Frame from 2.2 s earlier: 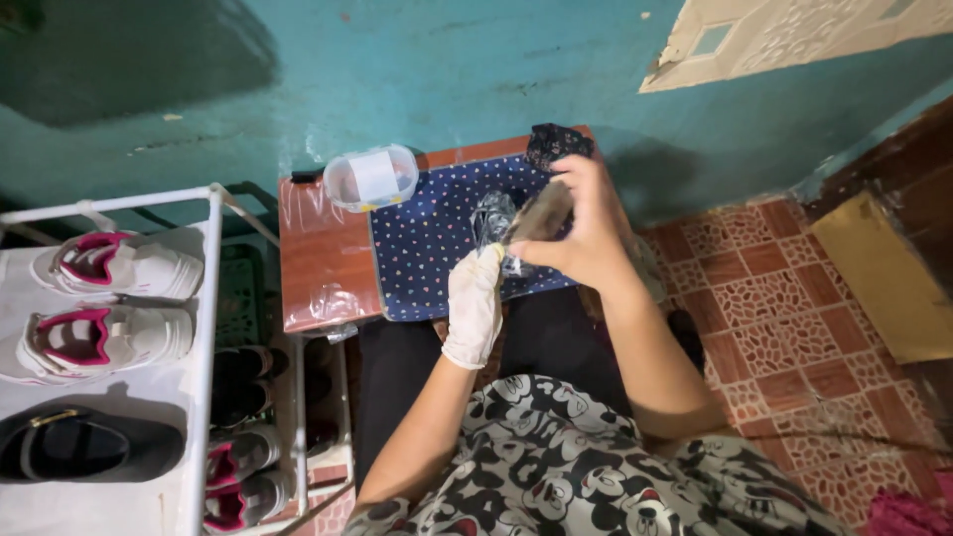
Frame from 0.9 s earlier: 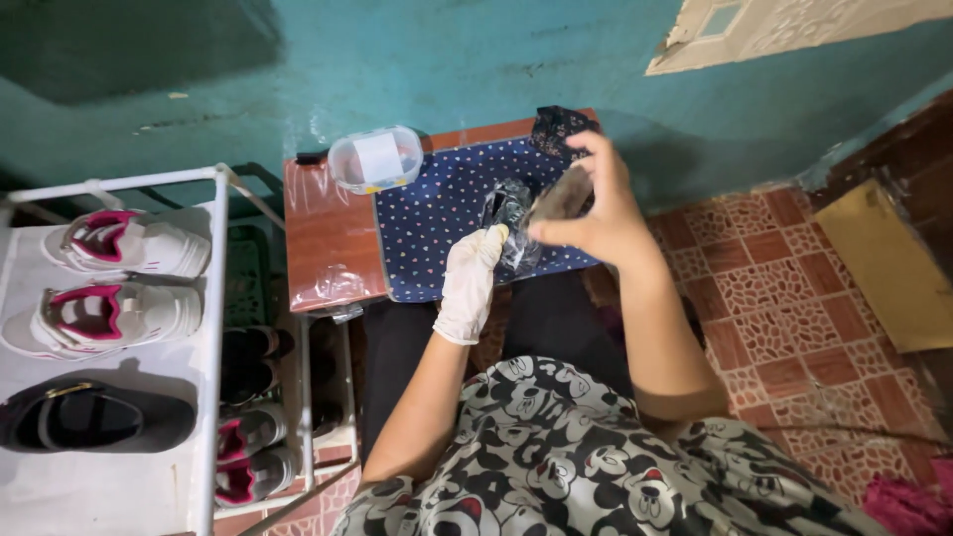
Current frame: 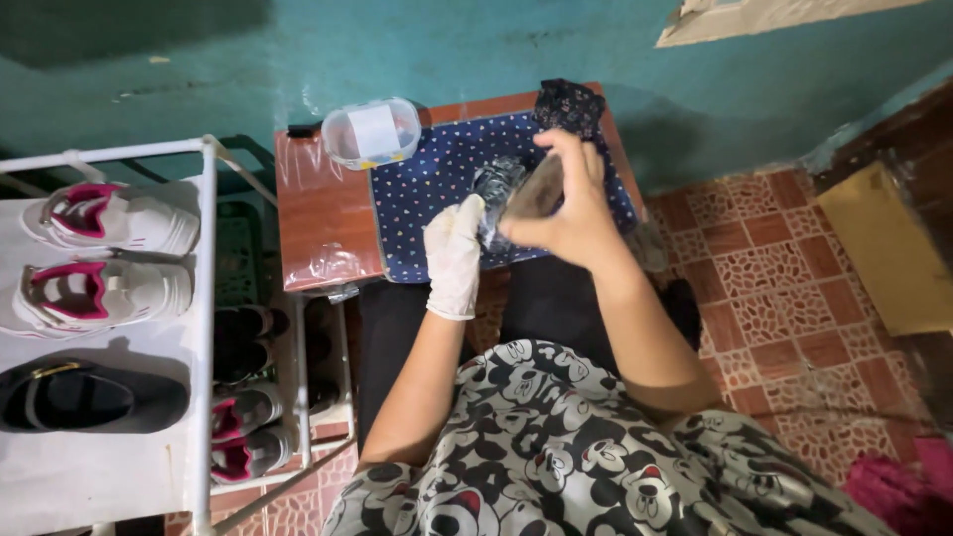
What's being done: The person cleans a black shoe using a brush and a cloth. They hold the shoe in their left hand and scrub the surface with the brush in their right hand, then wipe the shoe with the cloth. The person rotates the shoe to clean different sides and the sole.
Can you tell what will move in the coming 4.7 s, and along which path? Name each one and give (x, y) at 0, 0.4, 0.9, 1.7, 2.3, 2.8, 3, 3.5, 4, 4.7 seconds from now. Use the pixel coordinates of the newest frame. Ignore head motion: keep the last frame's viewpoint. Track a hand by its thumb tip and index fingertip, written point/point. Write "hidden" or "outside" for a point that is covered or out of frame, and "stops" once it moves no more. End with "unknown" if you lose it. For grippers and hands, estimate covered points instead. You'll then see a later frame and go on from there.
black soapy shoe: (496, 197) (497, 201) (493, 197) (469, 219) (474, 222) (470, 221) (477, 217) (477, 222) (483, 220) (484, 215)
wooden scrub brush: (535, 194) (544, 168) (517, 203) (524, 174) (532, 178) (529, 180) (519, 203) (510, 220) (520, 213) (523, 203)
left hand: (480, 203)/(479, 220) (473, 200)/(480, 227) (469, 198)/(475, 222) (435, 215)/(436, 226) (443, 217)/(443, 230) (440, 214)/(441, 231) (446, 215)/(447, 227) (456, 213)/(456, 228) stops
right hand: (506, 238)/(540, 145) (514, 200)/(559, 122) (494, 256)/(529, 153) (498, 197)/(542, 133) (506, 211)/(541, 138) (504, 213)/(537, 140) (497, 243)/(518, 156) (490, 267)/(506, 174) (496, 256)/(516, 175) (501, 236)/(534, 163)

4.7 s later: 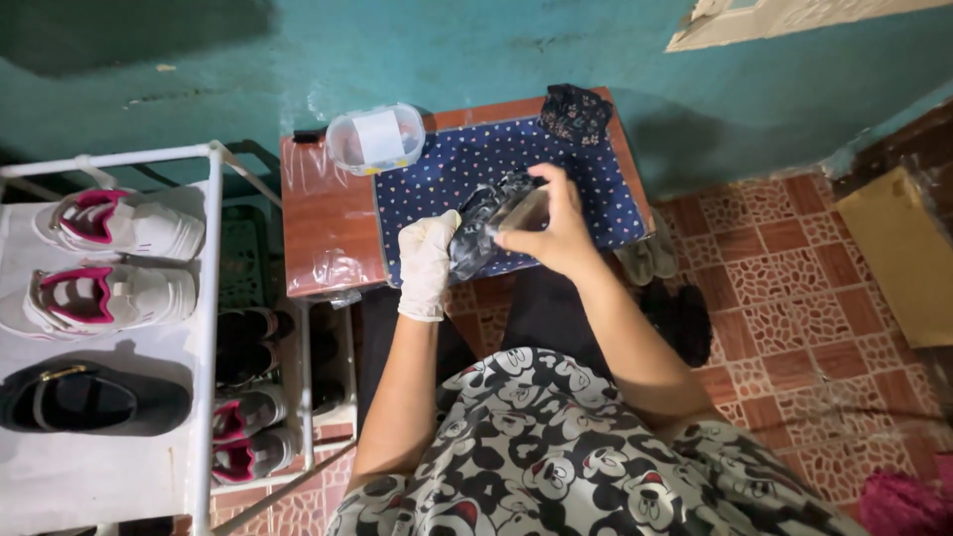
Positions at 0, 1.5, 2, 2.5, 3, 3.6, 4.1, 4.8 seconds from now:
black soapy shoe: (484, 223) (496, 212) (505, 220) (497, 221) (499, 210) (490, 216) (500, 217) (501, 216)
wooden scrub brush: (523, 213) (503, 251) (526, 210) (519, 207) (503, 245) (509, 240) (519, 233) (518, 242)
left hand: (457, 222)/(459, 239) (471, 218)/(472, 239) (488, 220)/(490, 246) (472, 216)/(473, 239) (485, 221)/(487, 242) (465, 212)/(467, 232) (482, 219)/(483, 241) (479, 218)/(482, 237)
right hand: (500, 247)/(534, 172) (484, 276)/(497, 227) (517, 215)/(530, 184) (510, 214)/(521, 178) (484, 269)/(496, 218) (492, 260)/(505, 212) (500, 250)/(535, 216) (496, 253)/(522, 227)

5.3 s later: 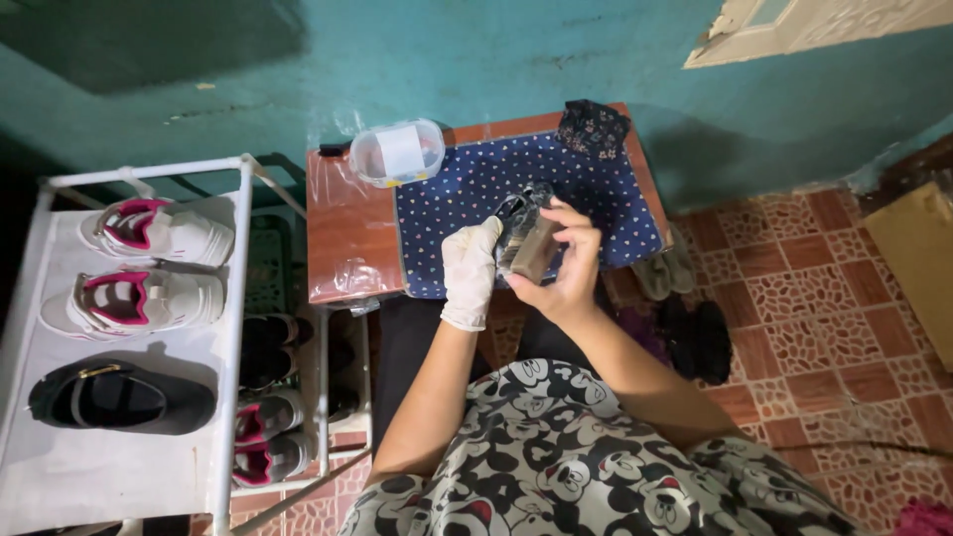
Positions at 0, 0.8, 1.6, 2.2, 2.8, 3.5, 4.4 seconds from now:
wooden scrub brush: (535, 249) (548, 233) (549, 229) (550, 218) (543, 206) (557, 195) (555, 230)
left hand: (498, 227)/(498, 238) (493, 224)/(493, 244) (501, 228)/(503, 242) (511, 229)/(512, 245) (490, 219)/(490, 235) (491, 218)/(492, 237) (499, 193)/(503, 214)
right hand: (502, 275)/(557, 241) (528, 250)/(550, 213) (519, 268)/(568, 187) (522, 248)/(558, 179) (518, 233)/(549, 166) (531, 217)/(570, 157) (524, 274)/(569, 180)

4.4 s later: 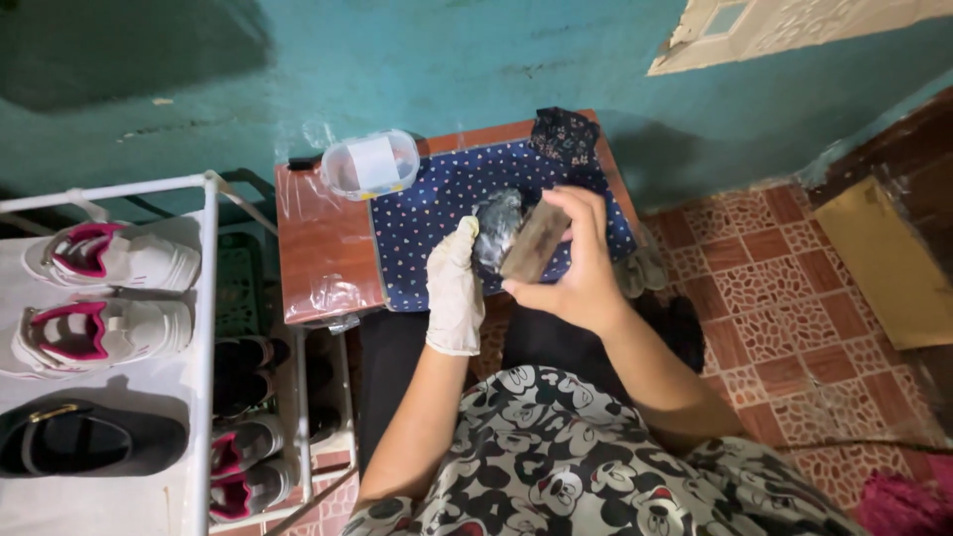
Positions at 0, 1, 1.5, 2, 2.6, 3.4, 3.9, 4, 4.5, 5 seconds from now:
black soapy shoe: (497, 226) (487, 223) (482, 233) (497, 237) (490, 240) stops
wooden scrub brush: (535, 243) (549, 197) (558, 205) (548, 224) (541, 231) (549, 200) (547, 204) (543, 203) (533, 208) (516, 229)
left hand: (476, 207)/(481, 228) (462, 219)/(467, 219) (443, 233)/(455, 220) (462, 245)/(475, 232) (441, 259)/(455, 247) (438, 261)/(452, 251) (441, 262)/(452, 252) (448, 264)/(462, 254) (440, 260)/(450, 250) (451, 259)/(465, 246)
right hand: (506, 287)/(546, 192) (505, 237)/(598, 153) (530, 213)/(600, 170) (522, 243)/(588, 190) (511, 256)/(573, 196) (518, 216)/(572, 172) (517, 222)/(566, 172) (512, 221)/(562, 168) (507, 235)/(546, 178) (492, 260)/(528, 193)

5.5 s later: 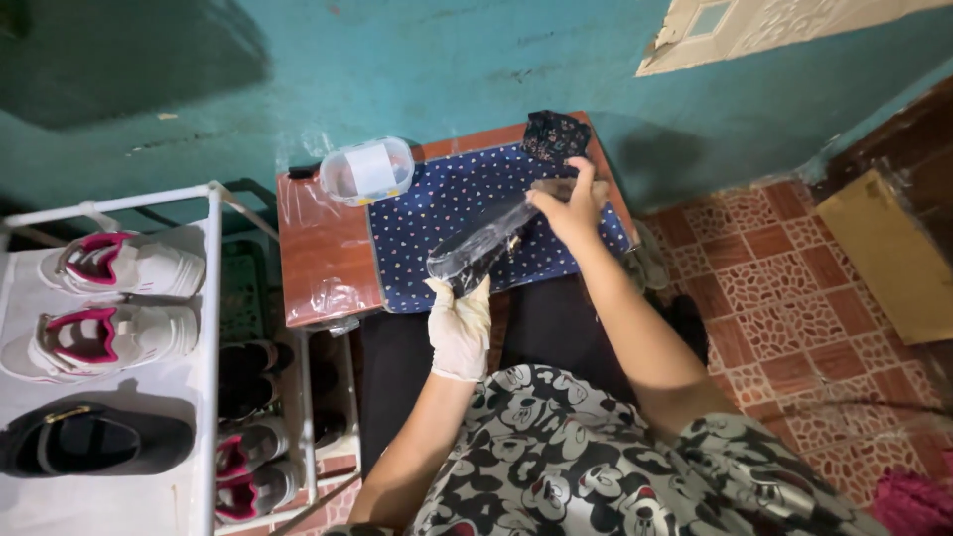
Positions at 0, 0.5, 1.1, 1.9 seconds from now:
black soapy shoe: (482, 243) (475, 248) (467, 257) (468, 251)
wooden scrub brush: (560, 189) (521, 217) (499, 234) (485, 248)
left hand: (436, 269)/(447, 260) (440, 270)/(449, 264) (436, 262)/(451, 252) (443, 274)/(465, 251)
right hand: (529, 196)/(573, 160) (496, 241)/(536, 182) (477, 258)/(507, 195) (463, 274)/(487, 205)

